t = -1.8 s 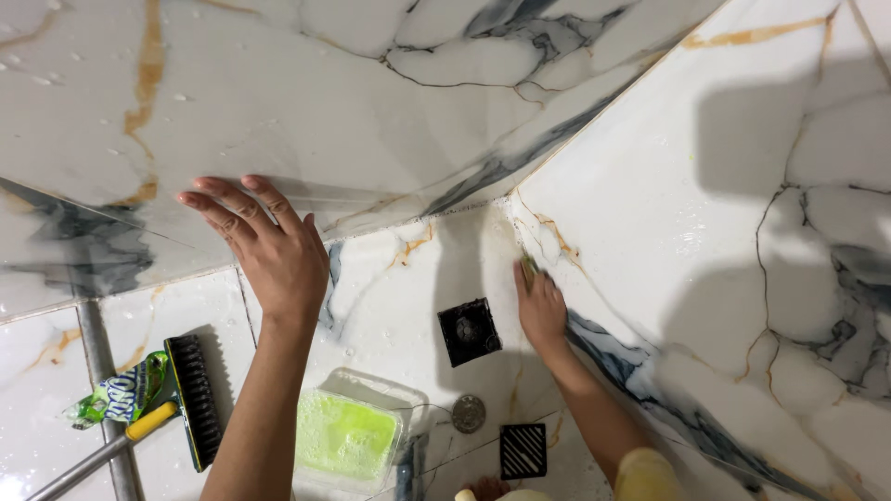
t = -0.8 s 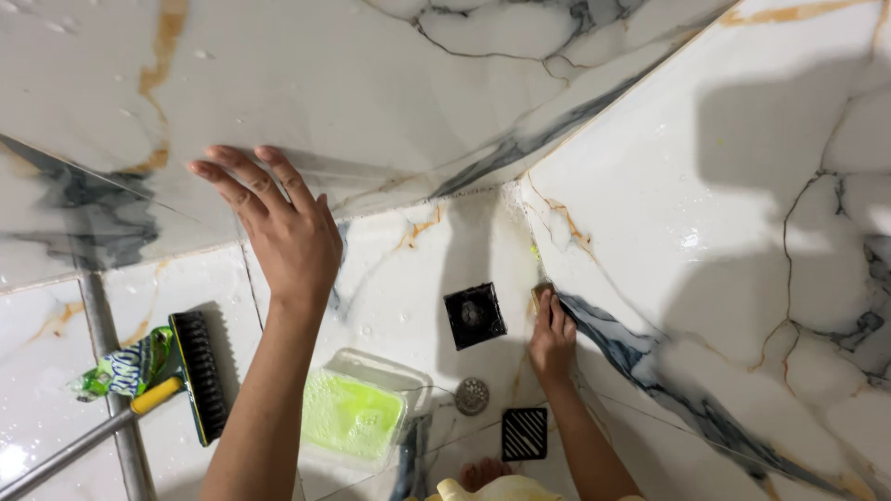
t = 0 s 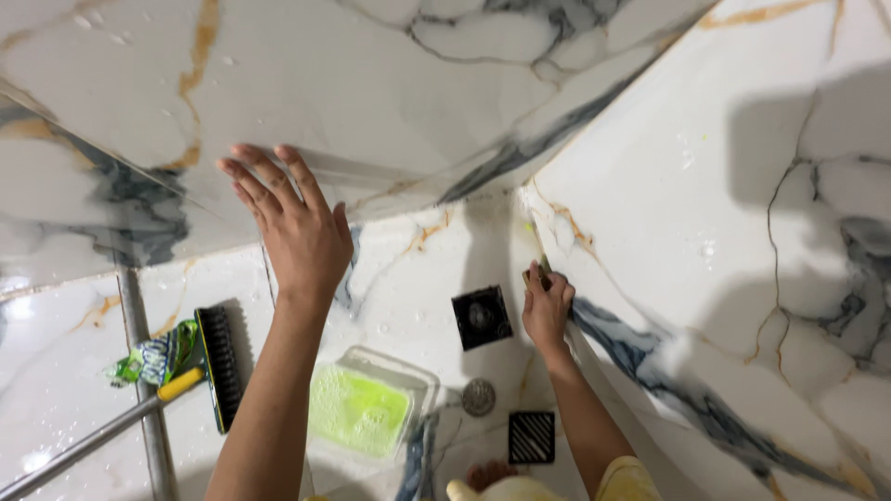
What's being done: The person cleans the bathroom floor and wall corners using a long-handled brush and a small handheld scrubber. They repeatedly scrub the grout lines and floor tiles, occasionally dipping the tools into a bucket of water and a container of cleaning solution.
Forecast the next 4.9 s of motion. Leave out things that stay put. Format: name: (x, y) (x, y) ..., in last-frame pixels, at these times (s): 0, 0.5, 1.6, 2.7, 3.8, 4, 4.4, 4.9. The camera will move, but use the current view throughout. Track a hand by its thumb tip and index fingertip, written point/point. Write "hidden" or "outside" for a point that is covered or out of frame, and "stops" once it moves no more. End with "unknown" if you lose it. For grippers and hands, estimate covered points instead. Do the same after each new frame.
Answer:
small wooden scrub brush: (539, 277) (548, 297) (565, 181) (645, 121) (703, 272) (741, 199) (607, 197) (554, 236)
left hand: (341, 206)/(275, 146) (343, 212)/(292, 147) (322, 207)/(295, 156) (333, 218)/(287, 148) (343, 244)/(348, 189) (346, 248)/(354, 194) (339, 249)/(347, 196) (370, 244)/(383, 193)
right hand: (527, 287)/(531, 260) (538, 313)/(547, 286) (567, 209)/(569, 191) (638, 131)/(646, 139) (699, 292)/(711, 284) (719, 241)/(751, 224) (599, 221)/(603, 208) (551, 262)/(553, 259)

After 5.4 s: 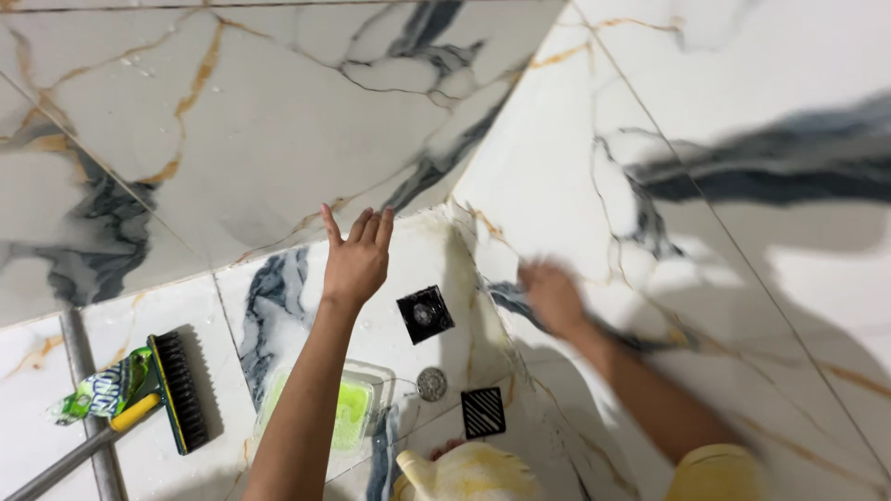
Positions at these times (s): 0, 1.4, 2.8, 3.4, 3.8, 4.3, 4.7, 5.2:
small wooden scrub brush: (529, 274) (612, 361) (517, 325) (506, 301) (517, 343) (632, 342) (645, 414) (642, 438)
left hand: (372, 237)/(381, 203) (452, 287)/(476, 257) (375, 296)/(385, 262) (356, 296)/(364, 254) (373, 296)/(393, 263) (424, 283)/(437, 253) (483, 278)/(501, 250) (474, 278)/(488, 249)
right hand: (530, 285)/(525, 280) (604, 354)/(602, 362) (519, 346)/(518, 342) (510, 320)/(510, 321) (521, 361)/(521, 360) (648, 374)/(646, 352) (647, 425)/(640, 403) (647, 453)/(640, 426)

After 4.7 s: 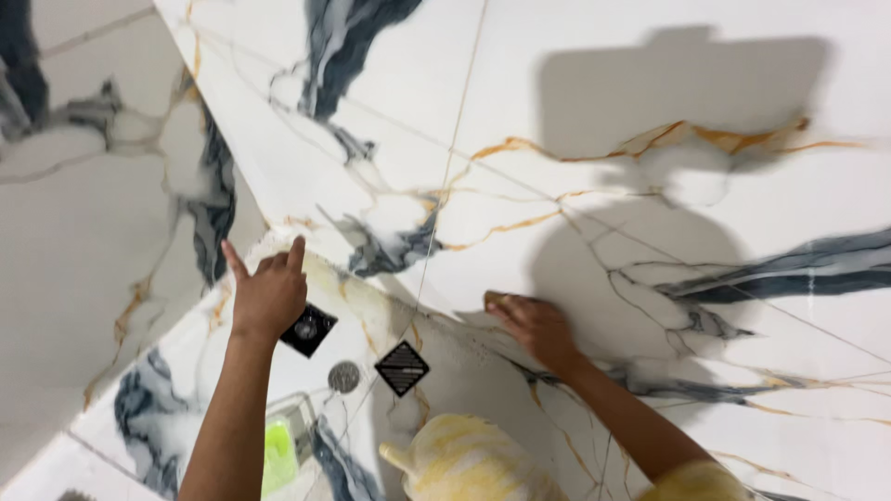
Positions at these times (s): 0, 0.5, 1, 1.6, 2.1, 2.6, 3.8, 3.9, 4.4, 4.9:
small wooden scrub brush: (498, 303) (520, 320) (463, 154) outside outside outside outside outside (257, 458) (249, 465)
left hand: (293, 280)/(292, 241) (282, 287)/(279, 250) (263, 324)/(259, 285) (260, 329)/(256, 294) (245, 324)/(241, 291) (259, 309)/(252, 272) (199, 318)/(182, 270) (200, 315)/(177, 266) (81, 447)/(46, 402) outside/(25, 469)
right hand: (506, 312)/(488, 297) (532, 329)/(511, 312) (483, 169)/(462, 164) (560, 65)/(529, 14) outside outside outside (317, 49)/outside (280, 464)/(253, 439) (255, 482)/(243, 455)

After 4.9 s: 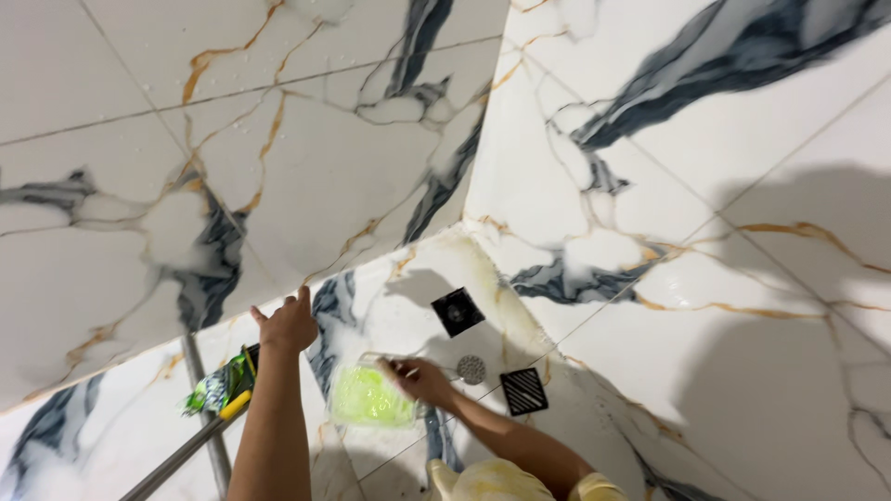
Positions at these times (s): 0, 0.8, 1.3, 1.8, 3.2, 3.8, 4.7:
small wooden scrub brush: (398, 369) (621, 201) (583, 253) (568, 217) (515, 211) (548, 239) (389, 385)
left hand: (304, 319)/(301, 287) (424, 301)/(428, 271) (434, 303)/(439, 273) (444, 295)/(447, 266) (421, 293)/(422, 264) (436, 290)/(436, 263) (332, 324)/(322, 298)
right hand: (399, 382)/(395, 361) (622, 204)/(611, 209) (584, 257)/(577, 242) (565, 215)/(559, 202) (519, 220)/(514, 209) (551, 249)/(543, 236) (400, 402)/(390, 372)

